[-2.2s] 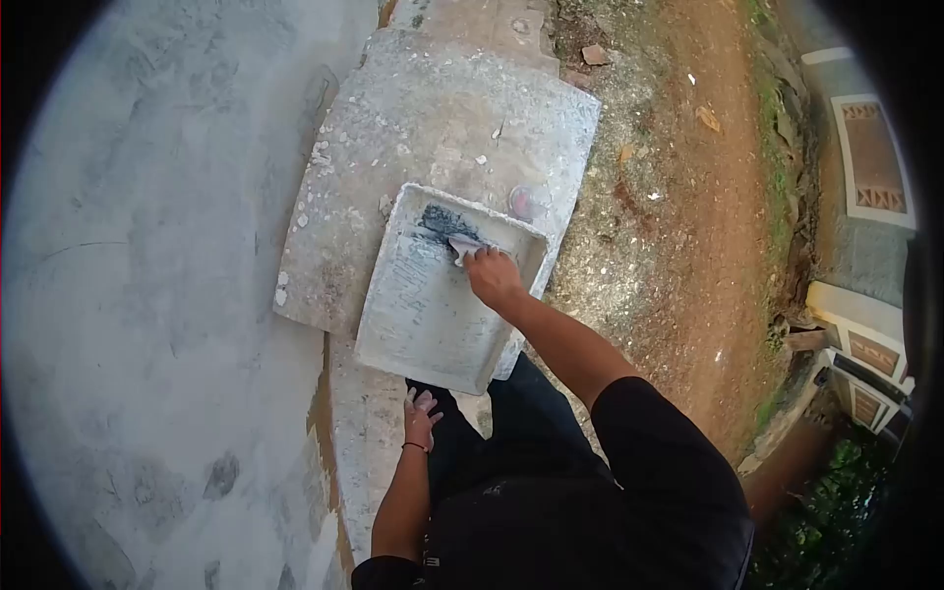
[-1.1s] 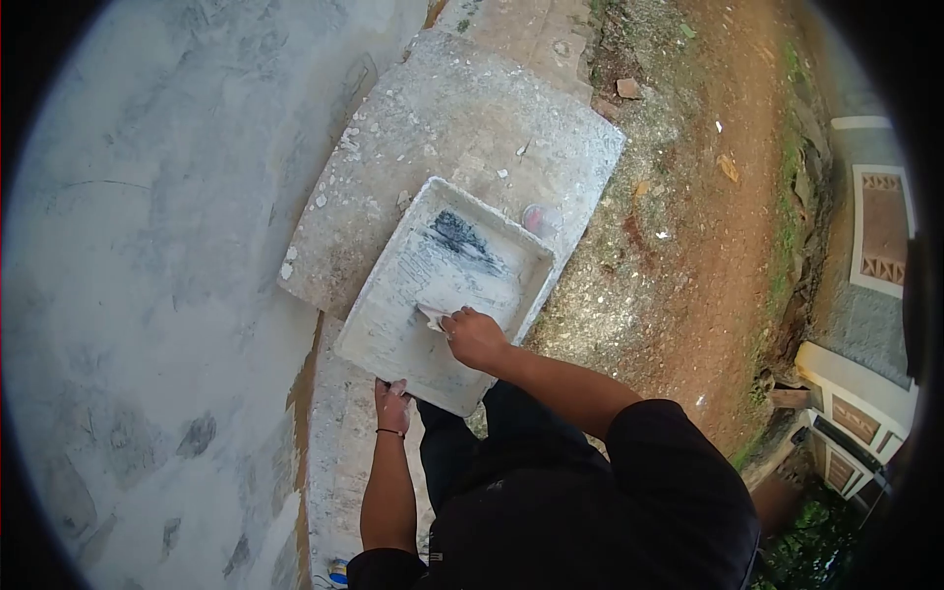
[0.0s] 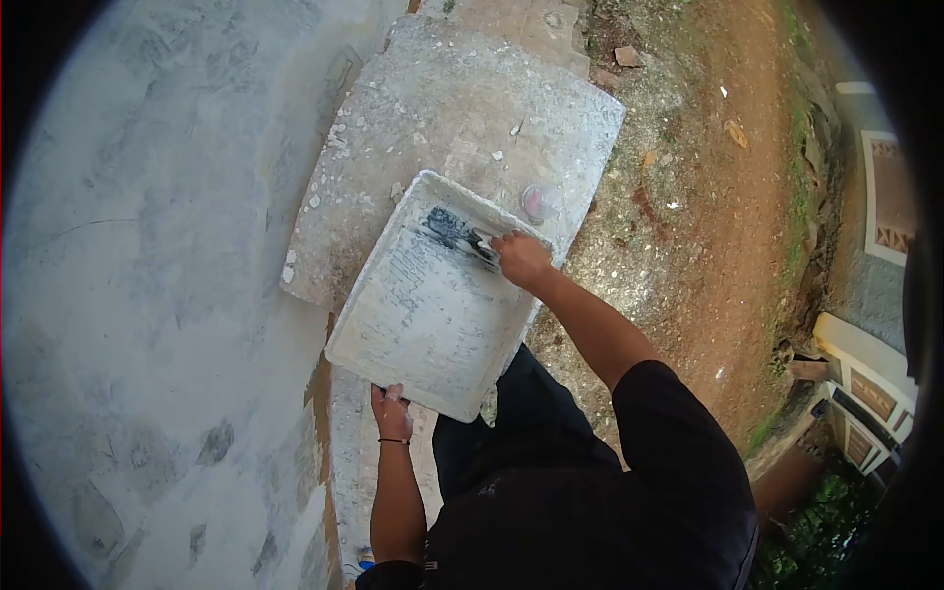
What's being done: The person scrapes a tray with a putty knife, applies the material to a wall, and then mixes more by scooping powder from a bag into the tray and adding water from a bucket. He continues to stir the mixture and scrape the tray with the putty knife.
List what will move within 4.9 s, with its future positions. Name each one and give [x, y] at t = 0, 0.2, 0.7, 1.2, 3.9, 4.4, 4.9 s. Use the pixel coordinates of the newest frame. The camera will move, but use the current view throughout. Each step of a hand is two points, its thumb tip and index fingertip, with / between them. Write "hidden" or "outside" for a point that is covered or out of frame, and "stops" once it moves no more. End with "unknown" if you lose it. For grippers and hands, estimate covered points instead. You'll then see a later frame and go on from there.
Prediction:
white plastic tray: [438, 296] [442, 292] [447, 288] [407, 347] hidden hidden outside
wide red putty knife: [485, 245] [489, 250] [478, 253] [422, 345] outside outside outside
left hand: [401, 387]/[385, 365] [400, 388]/[383, 365] [399, 389]/[383, 367] [368, 419]/[356, 395] unknown
right hand: [504, 257]/[497, 248] [507, 263]/[500, 254] [496, 270]/[492, 266] [446, 359]/[438, 343] outside outside outside

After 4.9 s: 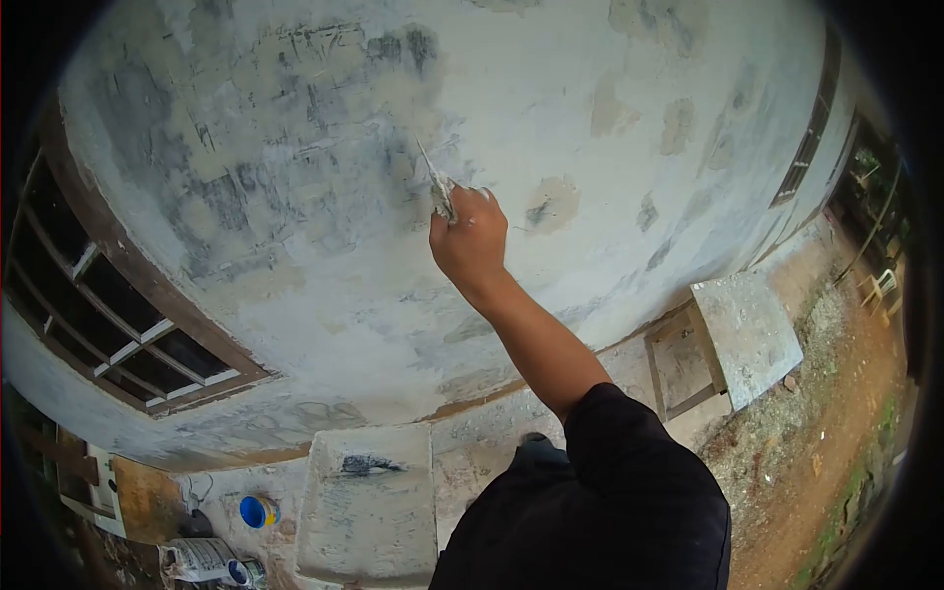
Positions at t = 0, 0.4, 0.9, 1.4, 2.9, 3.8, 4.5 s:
white plastic tray: [369, 504] [347, 542] [284, 545] [262, 520] outside [295, 551] [305, 553]
wide red putty knife: [438, 187] [336, 393] [288, 474] [279, 497] outside outside [289, 577]
left hand: [349, 580]/[357, 576] outside outside [215, 550]/[215, 544] outside [260, 561]/[263, 557] [250, 572]/[255, 571]
right hand: [446, 209]/[447, 193] [345, 394]/[335, 387] [289, 463]/[290, 460] [285, 497]/[287, 496] outside outside [288, 583]/[295, 581]

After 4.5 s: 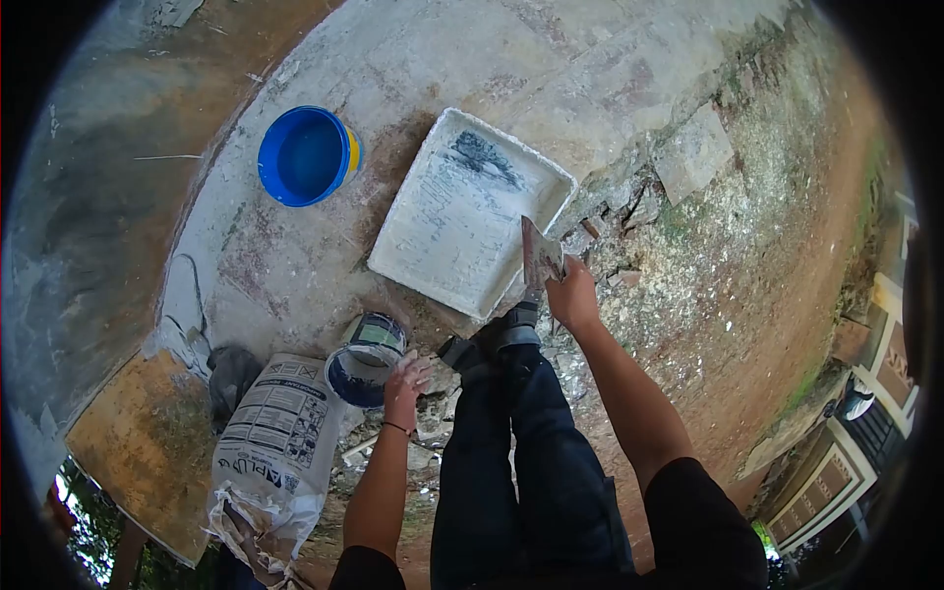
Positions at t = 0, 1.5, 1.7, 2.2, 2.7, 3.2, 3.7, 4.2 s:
wide red putty knife: [540, 257] [476, 201] [463, 212] [453, 224] stops
blue bucket with yellow label: [307, 155] [307, 155] [307, 155] [311, 155] [312, 155] [331, 174] [360, 169] [397, 166]
left hand: [414, 366]/[414, 354] [294, 211]/[302, 213] [305, 197]/[309, 199] [311, 190]/[318, 193] [321, 191]/[326, 181] [317, 223]/[319, 217] [337, 221]/[333, 206] [366, 216]/[357, 198]
right hand: [551, 280]/[556, 260] [492, 214]/[514, 205] [486, 220]/[504, 215] [494, 237]/[483, 238] [521, 254]/[506, 249] [541, 287]/[532, 286] [516, 258]/[504, 260] [512, 251]/[497, 247]

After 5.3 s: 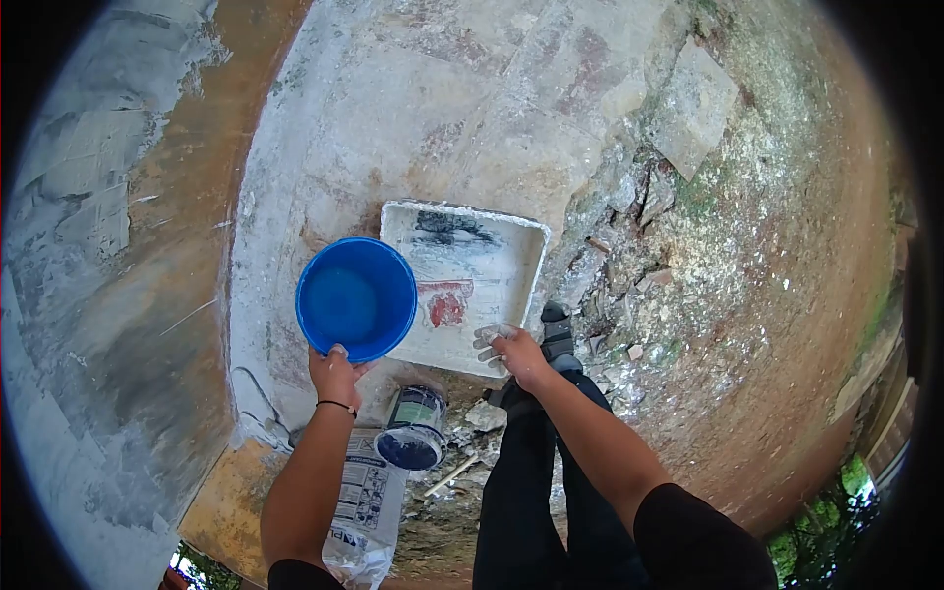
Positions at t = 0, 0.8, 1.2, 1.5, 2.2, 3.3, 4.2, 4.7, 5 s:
blue bucket with yellow label: [356, 299] [357, 295] [357, 296] [351, 298] [318, 305] [318, 313] stops
left hand: [343, 350]/[329, 328] [343, 347]/[328, 323] [338, 342]/[331, 325] [336, 346]/[327, 326] [330, 343]/[333, 332] [441, 479]/[442, 461] [377, 527]/[374, 512] [336, 339]/[341, 323] [336, 348]/[331, 328]
right hand: [489, 339]/[478, 335] [490, 335]/[480, 334] [489, 340]/[477, 335] [484, 336]/[475, 333] [491, 342]/[485, 342] [484, 361]/[477, 359] [460, 462]/[449, 453] [511, 397]/[501, 391] [517, 387]/[510, 386]

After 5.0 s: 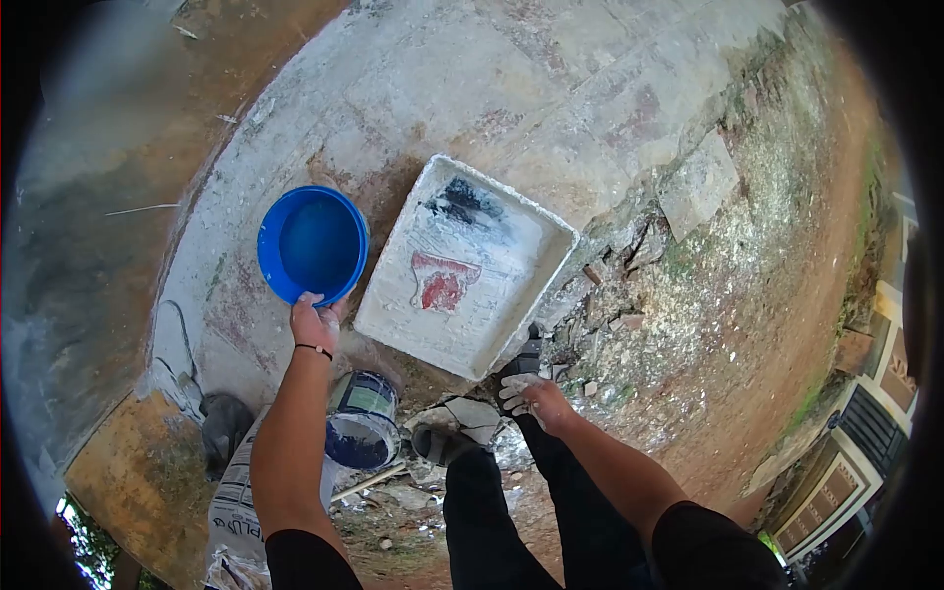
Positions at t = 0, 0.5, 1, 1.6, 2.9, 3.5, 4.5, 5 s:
blue bucket with yellow label: [313, 246] [333, 215] [367, 207] [382, 202] [329, 212] stops
left hand: [319, 294]/[316, 271] [316, 274]/[296, 241] [342, 264]/[312, 220] [353, 250]/[317, 203] [326, 254]/[333, 250] [349, 522]/[358, 496] outside outside
right hand: [516, 385]/[505, 384] [522, 361]/[510, 351] [528, 358]/[517, 351] [521, 341]/[505, 332] [532, 336]/[517, 327] [499, 399]/[475, 380] outside [253, 577]/[255, 574]

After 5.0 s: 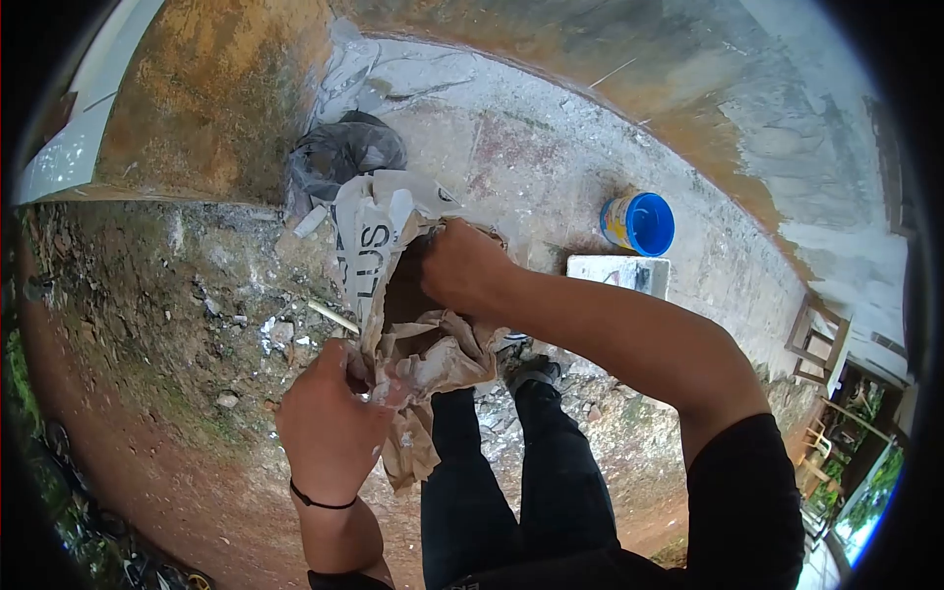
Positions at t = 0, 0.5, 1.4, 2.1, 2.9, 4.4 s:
narrow plaster-coated trowel: [432, 260] [417, 253] [428, 272] [451, 281] [540, 276] [684, 326]
left hand: [378, 373]/[352, 377] [362, 383]/[342, 378] [362, 385]/[352, 380] [377, 377]/[362, 380] [416, 359]/[388, 351] [681, 400]/[676, 389]
right hand: [456, 289]/[455, 288] [451, 276]/[444, 267] [455, 286]/[459, 285] [509, 290]/[481, 254] [600, 301]/[588, 253] [683, 341]/[679, 341]

